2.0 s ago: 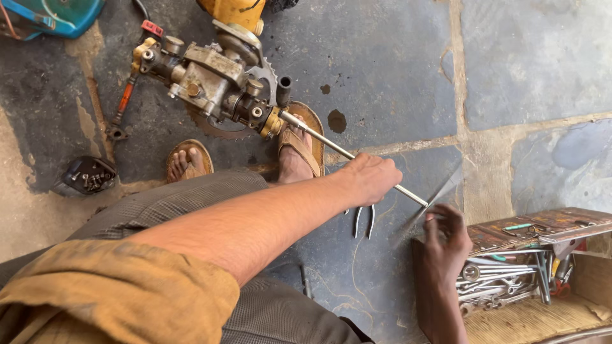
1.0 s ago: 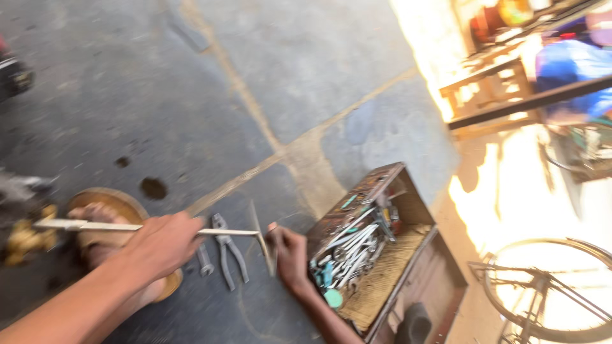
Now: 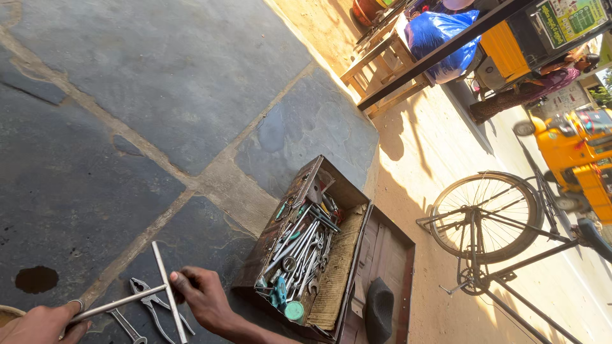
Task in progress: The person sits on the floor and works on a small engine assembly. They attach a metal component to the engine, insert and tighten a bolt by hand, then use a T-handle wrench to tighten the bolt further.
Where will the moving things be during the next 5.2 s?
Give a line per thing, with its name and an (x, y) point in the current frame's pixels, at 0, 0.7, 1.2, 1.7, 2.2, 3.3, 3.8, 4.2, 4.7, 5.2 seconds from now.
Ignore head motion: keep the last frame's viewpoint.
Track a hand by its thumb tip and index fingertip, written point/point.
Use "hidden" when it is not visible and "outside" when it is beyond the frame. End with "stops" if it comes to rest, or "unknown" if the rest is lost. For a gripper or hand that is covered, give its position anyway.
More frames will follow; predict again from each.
steel T-handle socket wrench: (69, 320) (64, 321) (65, 327) (53, 330) (57, 320) (46, 310) (53, 304) (62, 312) (81, 298) (88, 301)
left hand: (93, 323)/(83, 319) (81, 331)/(73, 327) (83, 335)/(73, 333) (81, 337)/(69, 339) (84, 325)/(75, 327) (64, 317)/(60, 311) outside outside outside outside
right hand: (167, 279)/(167, 286) (168, 297)/(167, 275) (166, 278)/(164, 294) (145, 305)/(158, 295) (177, 275)/(177, 255) (130, 279)/(136, 294) (137, 272)/(154, 255) (127, 286)/(143, 285) (164, 284)/(162, 258) (149, 292)/(164, 291)

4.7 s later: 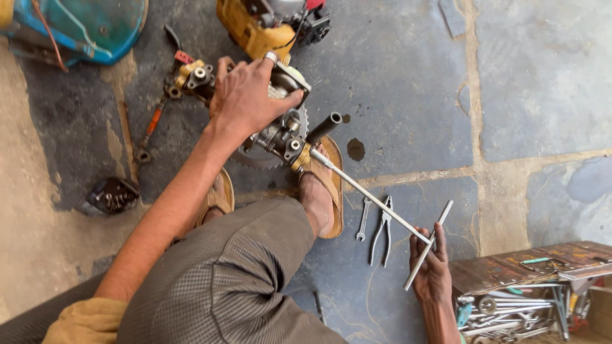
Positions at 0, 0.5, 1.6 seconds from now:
metal engine pump assembly with brass fittings: (247, 110) (236, 115) (232, 120)
left hand: (302, 96)/(271, 54) (289, 104)/(258, 62) (290, 99)/(256, 63)
right hand: (424, 243)/(434, 222) (406, 235)/(415, 245) (445, 220)/(445, 214)

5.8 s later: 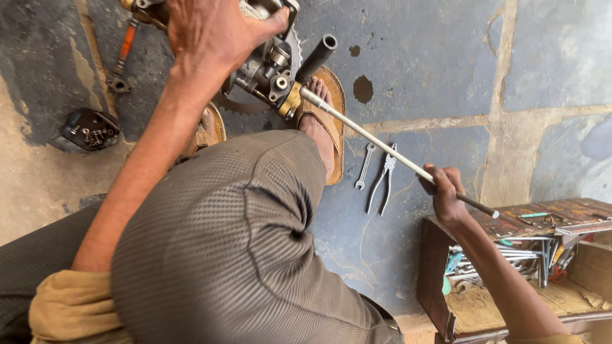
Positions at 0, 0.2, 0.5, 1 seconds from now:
steel T-handle socket wrench: (368, 136) (364, 134) (364, 129) (380, 148)
metal engine pump assembly with brass fittings: hidden (219, 42) (220, 46) (225, 31)
right hand: (434, 167)/(431, 183) (430, 166)/(421, 180) (429, 169)/(424, 179) (443, 192)/(437, 191)

